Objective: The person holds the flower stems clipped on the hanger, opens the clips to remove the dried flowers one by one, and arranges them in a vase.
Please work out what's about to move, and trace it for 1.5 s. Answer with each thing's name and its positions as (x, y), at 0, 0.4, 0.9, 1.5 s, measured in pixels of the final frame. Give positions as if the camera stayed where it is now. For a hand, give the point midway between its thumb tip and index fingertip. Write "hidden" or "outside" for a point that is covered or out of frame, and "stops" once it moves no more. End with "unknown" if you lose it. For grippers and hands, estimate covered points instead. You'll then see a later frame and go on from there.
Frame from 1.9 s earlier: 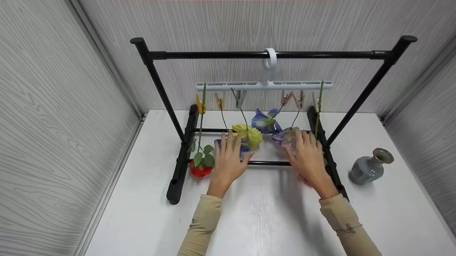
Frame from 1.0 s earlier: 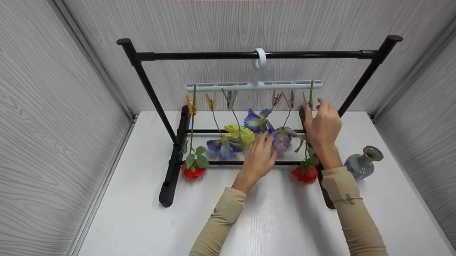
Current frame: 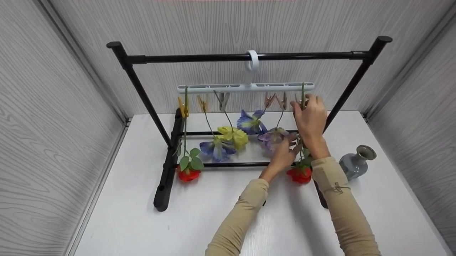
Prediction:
red rose with leafy stem: (302, 163) (304, 163) (299, 167) (278, 178)
left hand: (296, 137) (300, 138) (295, 142) (281, 154)

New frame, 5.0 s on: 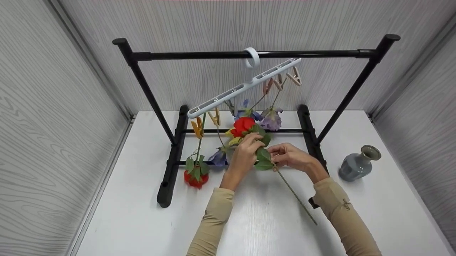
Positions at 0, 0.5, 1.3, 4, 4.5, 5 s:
red rose with leafy stem: (262, 151) (273, 143) (312, 132) hidden (424, 135) (407, 130)
blue iris with thin stem: (220, 156) (220, 156) (220, 156) (235, 150) stops
left hand: (255, 142) (246, 134) (209, 124) (214, 127) stops
right hand: (264, 155) (272, 152) (301, 139) unknown

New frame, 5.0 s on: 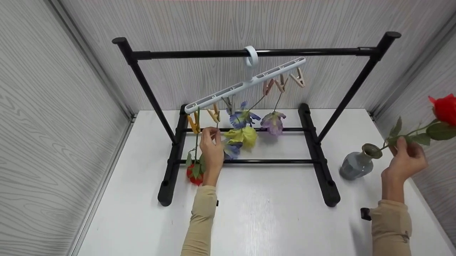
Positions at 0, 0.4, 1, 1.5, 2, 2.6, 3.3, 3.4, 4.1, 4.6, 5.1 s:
red rose with leafy stem: (417, 132) (416, 131) (416, 129) (408, 129) stops
blue iris with thin stem: (232, 149) (232, 149) (234, 153) (232, 160) (231, 167) (231, 172) (235, 176) (235, 176) (234, 179) (226, 182) (203, 178)
left hand: (216, 127) (216, 127) (217, 128) (218, 131) (219, 134) (220, 137) (223, 145) (223, 146) (225, 150) (226, 159) (226, 155)
right hand: (397, 133) (395, 138) (385, 141) (340, 131) (284, 120) (231, 115) (211, 112) (210, 113) (211, 110) (210, 110) (223, 128)

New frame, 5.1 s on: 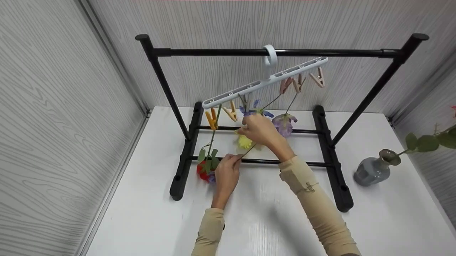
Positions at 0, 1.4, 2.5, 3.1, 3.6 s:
blue iris with thin stem: (216, 176) (234, 150) (248, 133) (295, 123) (325, 107)
left hand: (239, 154) (246, 157) (206, 140) (200, 135) (202, 138)
right hand: (238, 128) (247, 164) (255, 159) (283, 148) (310, 136)

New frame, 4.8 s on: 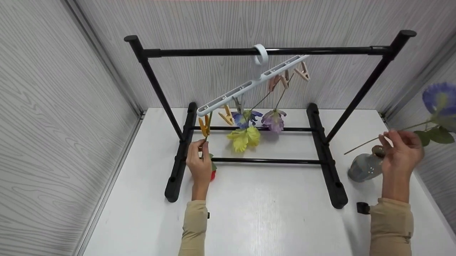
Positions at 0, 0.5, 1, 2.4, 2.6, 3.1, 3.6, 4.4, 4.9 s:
blue iris with thin stem: (439, 108) (437, 141) hidden (430, 137) stops
red rose with leafy stem: (212, 162) (212, 164) (212, 164) (210, 163) (211, 163) (210, 162) (210, 161) (219, 168) (220, 169)
left hand: (204, 138) (204, 139) (203, 139) (201, 140) (200, 140) (200, 142) (203, 142) (211, 145) (213, 146)
right hand: (389, 128) (434, 137) unknown

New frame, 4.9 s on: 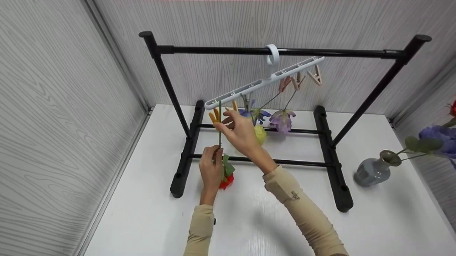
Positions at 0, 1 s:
red rose with leafy stem: (227, 167) (227, 178)

